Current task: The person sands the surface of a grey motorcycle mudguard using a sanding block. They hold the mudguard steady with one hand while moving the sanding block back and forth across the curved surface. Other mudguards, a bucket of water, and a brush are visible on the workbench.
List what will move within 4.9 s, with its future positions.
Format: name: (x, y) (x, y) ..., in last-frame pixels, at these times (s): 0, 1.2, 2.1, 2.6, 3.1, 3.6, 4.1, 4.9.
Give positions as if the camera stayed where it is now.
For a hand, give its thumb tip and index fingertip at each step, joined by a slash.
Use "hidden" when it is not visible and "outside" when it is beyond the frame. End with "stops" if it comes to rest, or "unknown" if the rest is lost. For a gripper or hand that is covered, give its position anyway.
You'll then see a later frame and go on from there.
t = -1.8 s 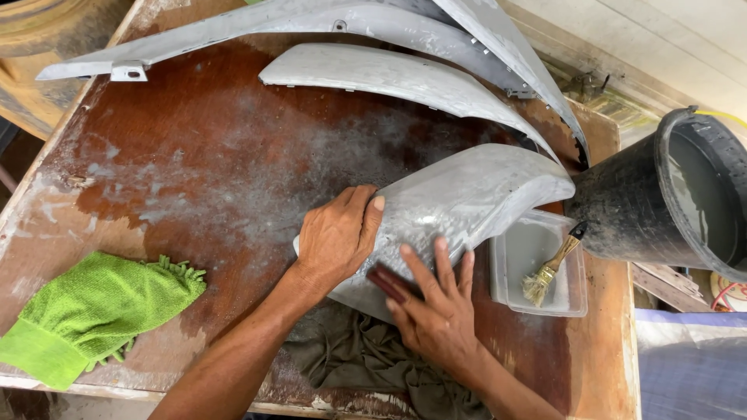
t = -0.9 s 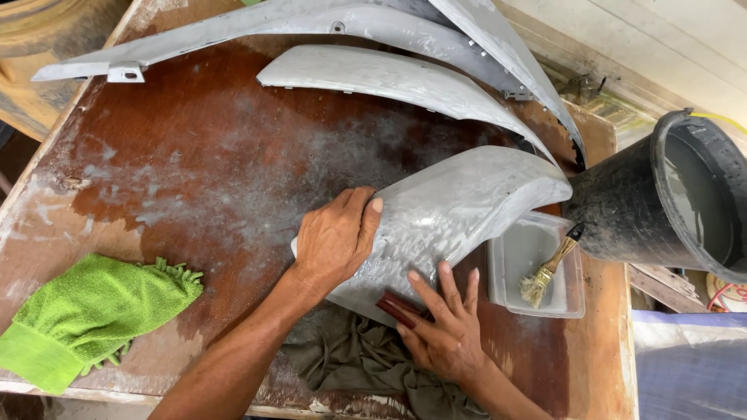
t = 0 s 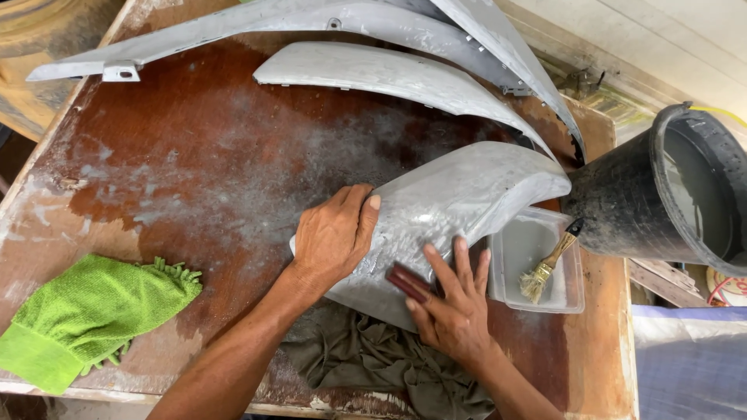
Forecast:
dark red sanding block: (411, 283) (394, 302) (398, 279) (399, 271) (425, 256) (430, 260) (429, 262) (431, 288)
left hand: (372, 198)/(368, 193) (372, 199)/(368, 193) (371, 199)/(367, 192) (371, 199)/(366, 193) (373, 200)/(366, 188) (384, 307)/(383, 187) (399, 272)/(382, 189) (388, 230)/(369, 182)
right hand: (410, 293)/(407, 286) (393, 312)/(385, 298) (397, 292)/(394, 281) (397, 287)/(404, 288) (420, 270)/(418, 256) (423, 274)/(421, 258) (423, 276)/(418, 254) (428, 302)/(420, 288)

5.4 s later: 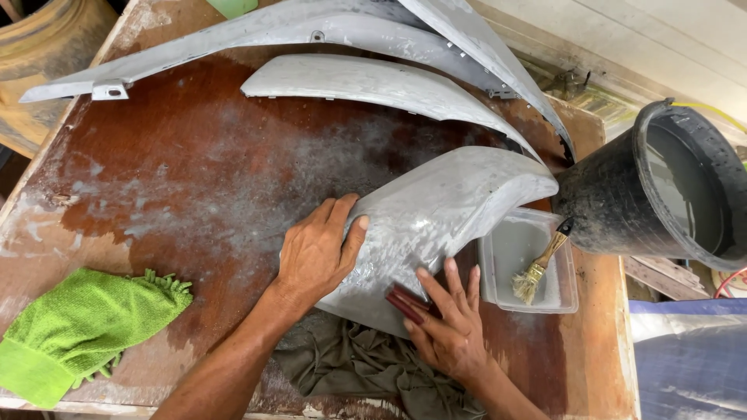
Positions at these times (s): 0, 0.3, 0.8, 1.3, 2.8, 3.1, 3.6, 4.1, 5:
dark red sanding block: (410, 304) (411, 283) (415, 293) (417, 294) (421, 284) (433, 270) (408, 291) (411, 283) (409, 274)
left hand: (362, 219)/(350, 197) (359, 219)/(350, 199) (359, 219)/(350, 199) (360, 220)/(351, 199) (359, 223)/(352, 201) (359, 221)/(352, 199) (354, 213)/(347, 193) (352, 208)/(354, 192) (349, 207)/(343, 190)
right hand: (407, 318)/(403, 305) (409, 294)/(405, 285) (412, 303)/(409, 290) (414, 307)/(410, 296) (414, 294)/(412, 286) (425, 275)/(423, 269) (405, 302)/(399, 285) (408, 293)/(403, 281) (407, 282)/(402, 278)

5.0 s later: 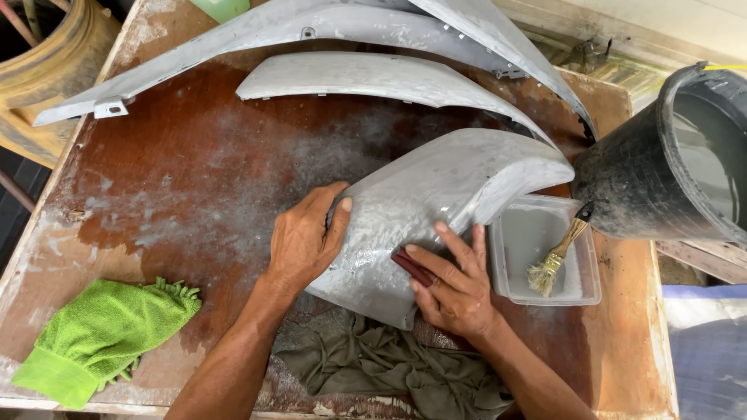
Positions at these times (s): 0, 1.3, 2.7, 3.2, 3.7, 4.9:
dark red sanding block: (414, 267) (394, 279) (409, 265) (396, 284) (395, 286) (385, 293)
right hand: (412, 275)/(407, 272) (395, 289)/(395, 292) (406, 271)/(400, 269) (394, 288)/(387, 284) (396, 294)/(392, 292) (389, 300)/(376, 290)

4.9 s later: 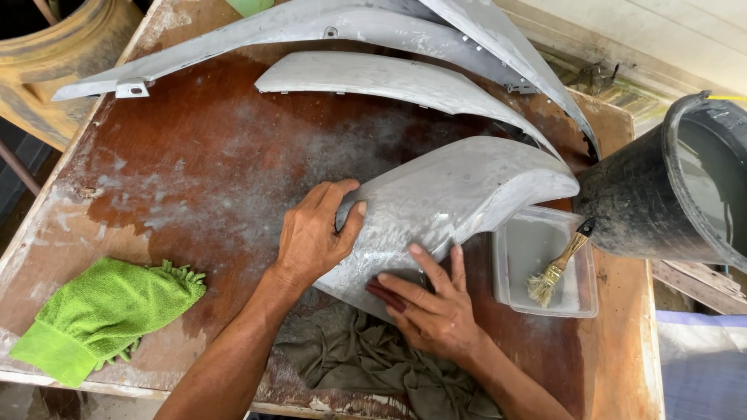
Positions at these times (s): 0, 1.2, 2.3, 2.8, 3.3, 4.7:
dark red sanding block: (390, 294) (418, 275) (425, 265) (421, 257) (426, 248) (398, 272)
right hand: (393, 302)/(382, 291) (413, 287)/(409, 274) (419, 274)/(414, 263) (414, 266)/(412, 257) (418, 255)/(415, 250) (396, 282)/(393, 282)

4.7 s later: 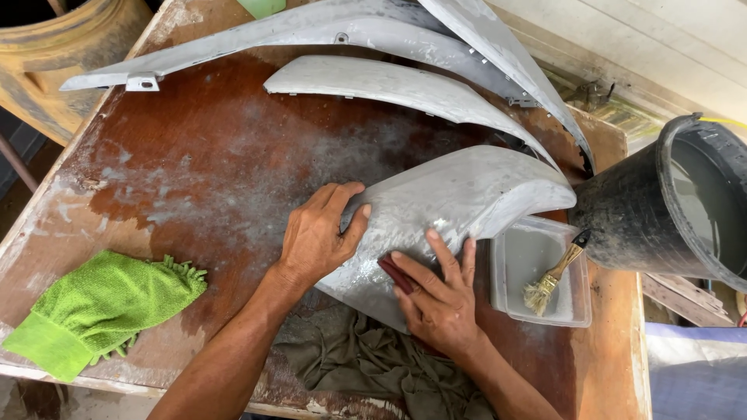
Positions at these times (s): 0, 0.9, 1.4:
dark red sanding block: (399, 274) (402, 275) (414, 264)
right hand: (397, 284)/(394, 283) (401, 283)/(395, 285) (411, 272)/(406, 269)

